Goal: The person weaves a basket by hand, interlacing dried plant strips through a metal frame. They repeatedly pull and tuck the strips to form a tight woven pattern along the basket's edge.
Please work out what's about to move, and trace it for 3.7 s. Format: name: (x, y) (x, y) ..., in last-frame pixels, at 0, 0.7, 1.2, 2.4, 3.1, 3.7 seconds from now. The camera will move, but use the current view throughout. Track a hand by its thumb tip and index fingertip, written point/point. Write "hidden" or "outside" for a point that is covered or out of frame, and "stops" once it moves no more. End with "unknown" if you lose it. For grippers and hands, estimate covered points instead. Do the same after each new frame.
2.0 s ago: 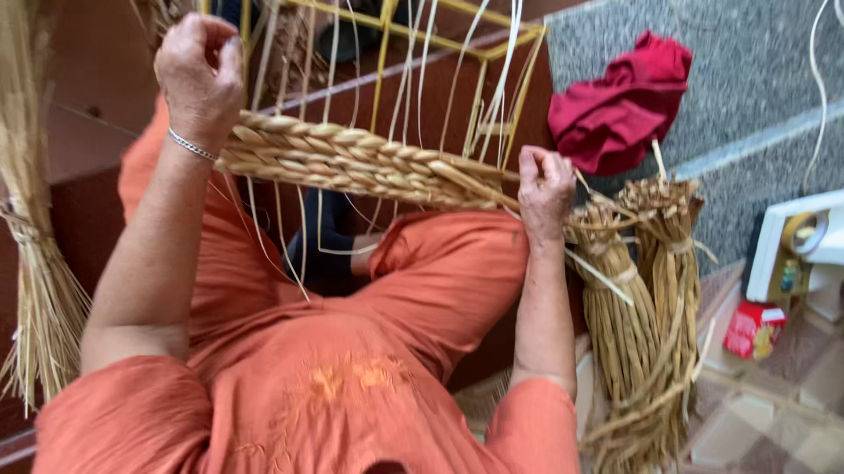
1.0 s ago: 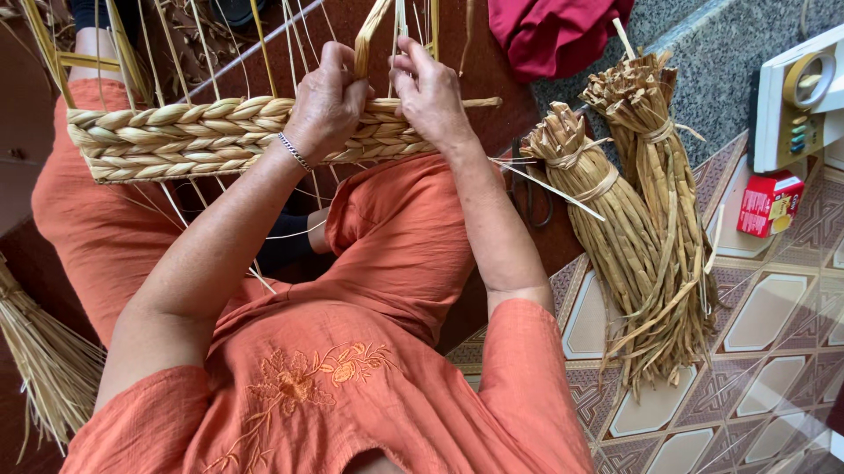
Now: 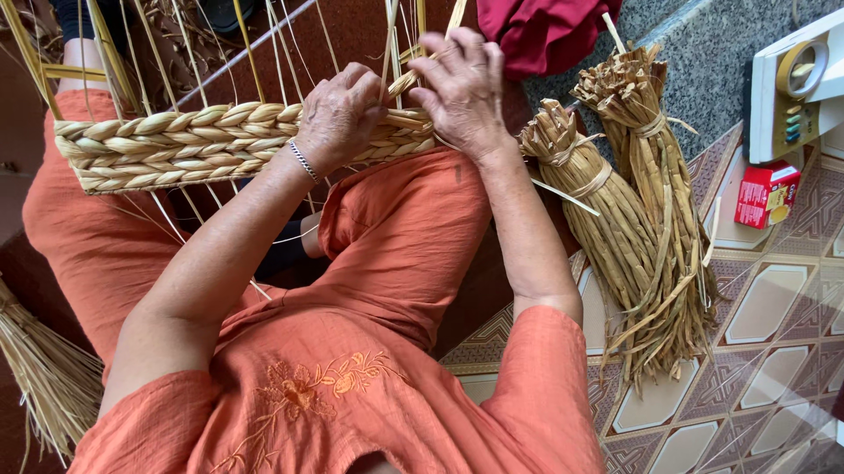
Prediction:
thin bent dried plant strip: (451, 29) (448, 41) (482, 107) (548, 91) (534, 91) (534, 91)
left hand: (379, 107)/(378, 99) (367, 96)/(362, 91) (370, 87)/(354, 56) (397, 108)/(396, 101) (382, 91)/(372, 83) (394, 103)/(395, 95)
right hand: (410, 91)/(419, 64) (394, 108)/(417, 105) (487, 106)/(505, 115) (451, 62)/(450, 68) (431, 70)/(427, 52) (414, 82)/(414, 74)

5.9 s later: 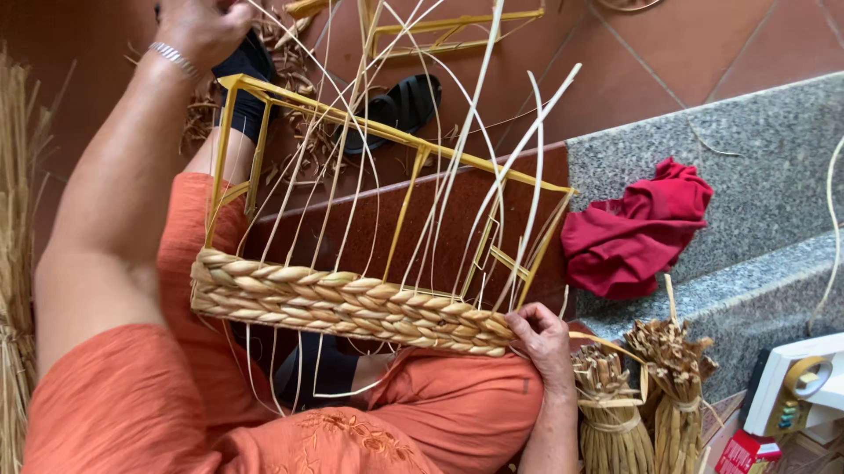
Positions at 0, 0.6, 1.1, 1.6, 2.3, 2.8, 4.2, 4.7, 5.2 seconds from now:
yellow metal basket frame with woven side: (369, 250) (375, 251) (375, 251) (352, 230) (361, 252) (349, 239) (357, 239) (352, 236) (348, 229)
long dried plant strip: hidden (348, 294) (797, 403) (715, 381) (642, 362) (641, 357) (674, 374) (674, 374) (668, 380)
dried plant strip with kinked tip: hidden hidden hidden hidden (273, 296) (483, 211) hidden (532, 228) (518, 220)
right hand: (511, 315)/(517, 321) (363, 373)/(369, 355) outside unknown

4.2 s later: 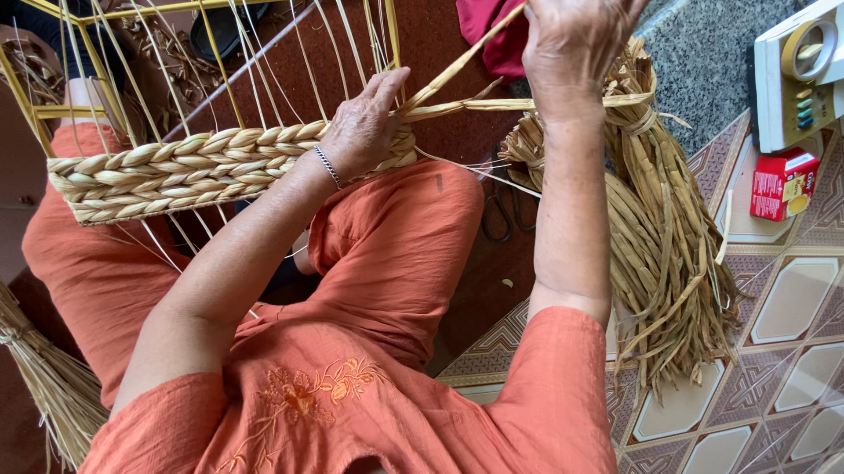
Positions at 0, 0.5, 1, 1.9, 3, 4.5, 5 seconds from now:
yellow metal basket frame with woven side: (231, 132) (231, 134) (229, 131) (240, 141) (248, 139) (242, 134) (235, 137)
long dried plant strip: (609, 101) (609, 101) (598, 110) (605, 108) (622, 104) (586, 135) (575, 135)
dried plant strip with kinked tip: hidden (405, 34) (391, 37) (419, 81) (473, 79) (290, 41) (279, 81)
left hand: (388, 120)/(401, 70) (390, 102)/(376, 78) (408, 104)/(396, 112) (37, 136)/(53, 141) (92, 123)/(104, 122) (418, 103)/(416, 84) (390, 101)/(396, 86)

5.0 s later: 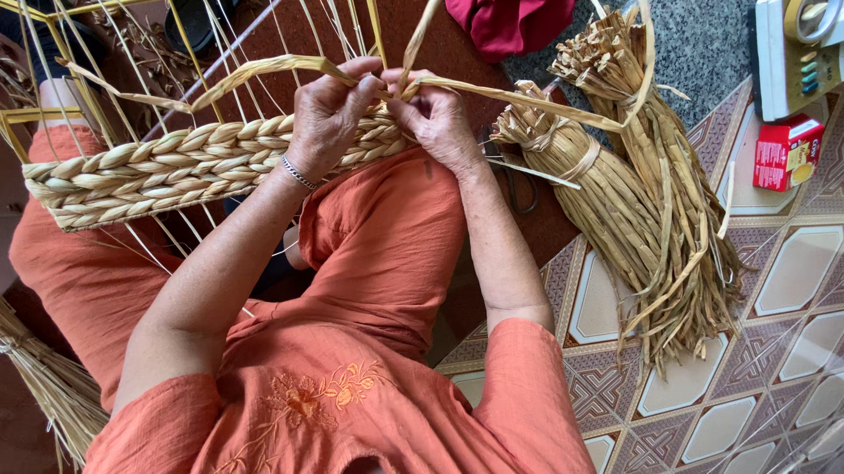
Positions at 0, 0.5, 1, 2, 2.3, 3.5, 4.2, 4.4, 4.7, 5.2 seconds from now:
long dried plant strip: (567, 111) (579, 87) (534, 28) (429, 14) (412, 6) (137, 152) (129, 150) (114, 190) (110, 172) (111, 202)
dried plant strip with kinked tip: (251, 68) (223, 103) (223, 136) (237, 72) (254, 128) (207, 99) (196, 70) (204, 80) (208, 64) (161, 59)
left hand: (370, 84)/(376, 68) (336, 107)/(351, 105) (364, 150)/(376, 136) (355, 68)/(350, 38) (347, 94)/(352, 108) (6, 220)/(21, 224) (331, 133)/(339, 121) (346, 115)/(334, 124) (354, 53)/(355, 44) (322, 87)/(314, 51)
right hand: (392, 105)/(391, 87) (407, 93)/(402, 86) (389, 70)/(391, 70) (374, 59)/(372, 72) (374, 60)/(380, 64) (377, 83)/(368, 69) (378, 75)/(375, 74) (377, 73)/(372, 76) (378, 75)/(374, 72) (368, 82)/(362, 85)

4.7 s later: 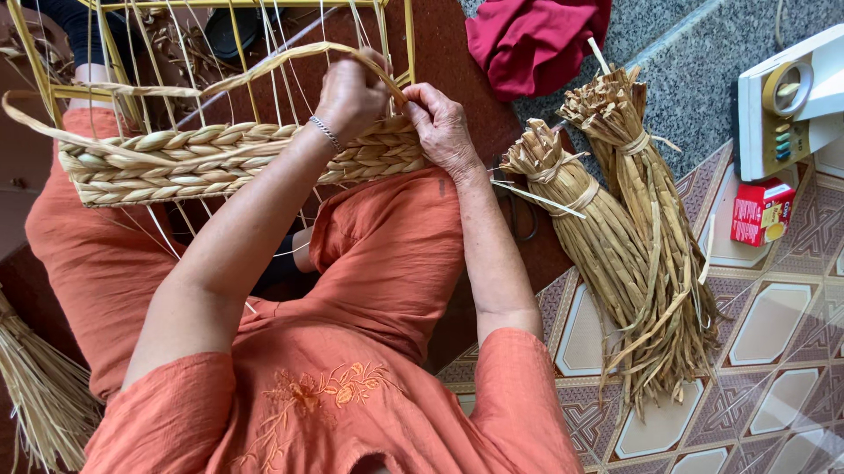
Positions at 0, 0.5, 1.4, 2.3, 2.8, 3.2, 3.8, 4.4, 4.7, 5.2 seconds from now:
yellow metal basket frame with woven side: (244, 125) (245, 129) (255, 109) (233, 112) (235, 98) (243, 96) (239, 125) (241, 129) stops
long dried plant strip: (145, 158) (146, 186) (128, 158) (151, 175) (137, 161) (143, 154) (115, 159) (115, 159) (115, 159) (147, 176)
dried plant strip with kinked tip: (251, 72) (220, 62) (186, 83) (168, 57) (194, 96) (196, 97) (183, 99) stops
broad pale dried plant strip: hidden hidden hidden hidden hidden hidden (165, 148) (177, 149) stops
left hand: (385, 80)/(386, 72) (364, 105)/(361, 73) outside unknown
right hand: (406, 102)/(402, 99) (396, 107)/(390, 108) (387, 101)/(394, 100) (386, 112)/(391, 111) (387, 97)/(392, 95) (392, 86)/(404, 83) (404, 130)/(408, 124) (405, 130)/(407, 126) (397, 98)/(403, 96) (390, 97)/(370, 88)

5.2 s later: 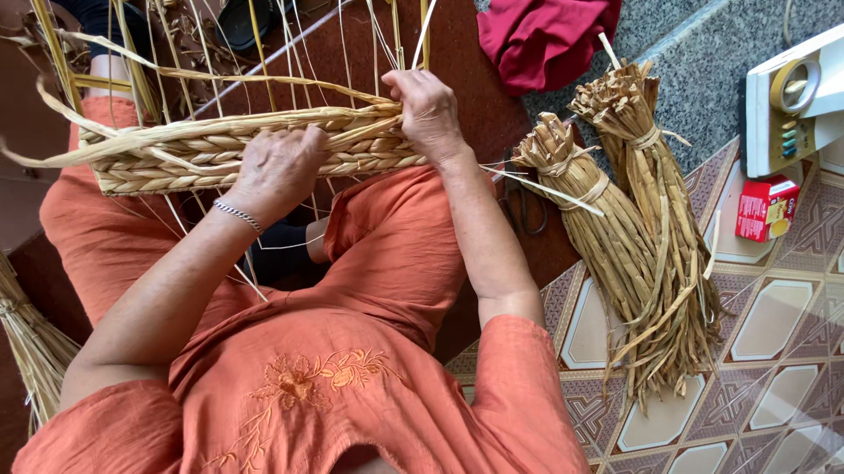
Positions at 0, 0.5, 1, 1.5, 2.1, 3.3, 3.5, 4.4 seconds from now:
dried plant strip with kinked tip: (237, 79) (222, 73) (212, 69) (207, 112) hidden hidden hidden hidden
broad pale dried plant strip: (198, 129) (206, 74) outside (195, 3) (171, 17) hidden hidden hidden
left hand: (326, 152)/(309, 152) (293, 60)/(278, 51) (369, 86)/(362, 91) (351, 101)/(374, 115) (289, 118)/(306, 102) (228, 172)/(219, 186) (156, 118)/(139, 131) (328, 137)/(328, 125)
right hand: (404, 85)/(385, 76) (394, 103)/(393, 97) (402, 89)/(398, 87) (390, 93)/(390, 84) (385, 82)/(386, 85) (380, 84)/(387, 87) (382, 83)/(389, 82) (384, 92)/(393, 94)

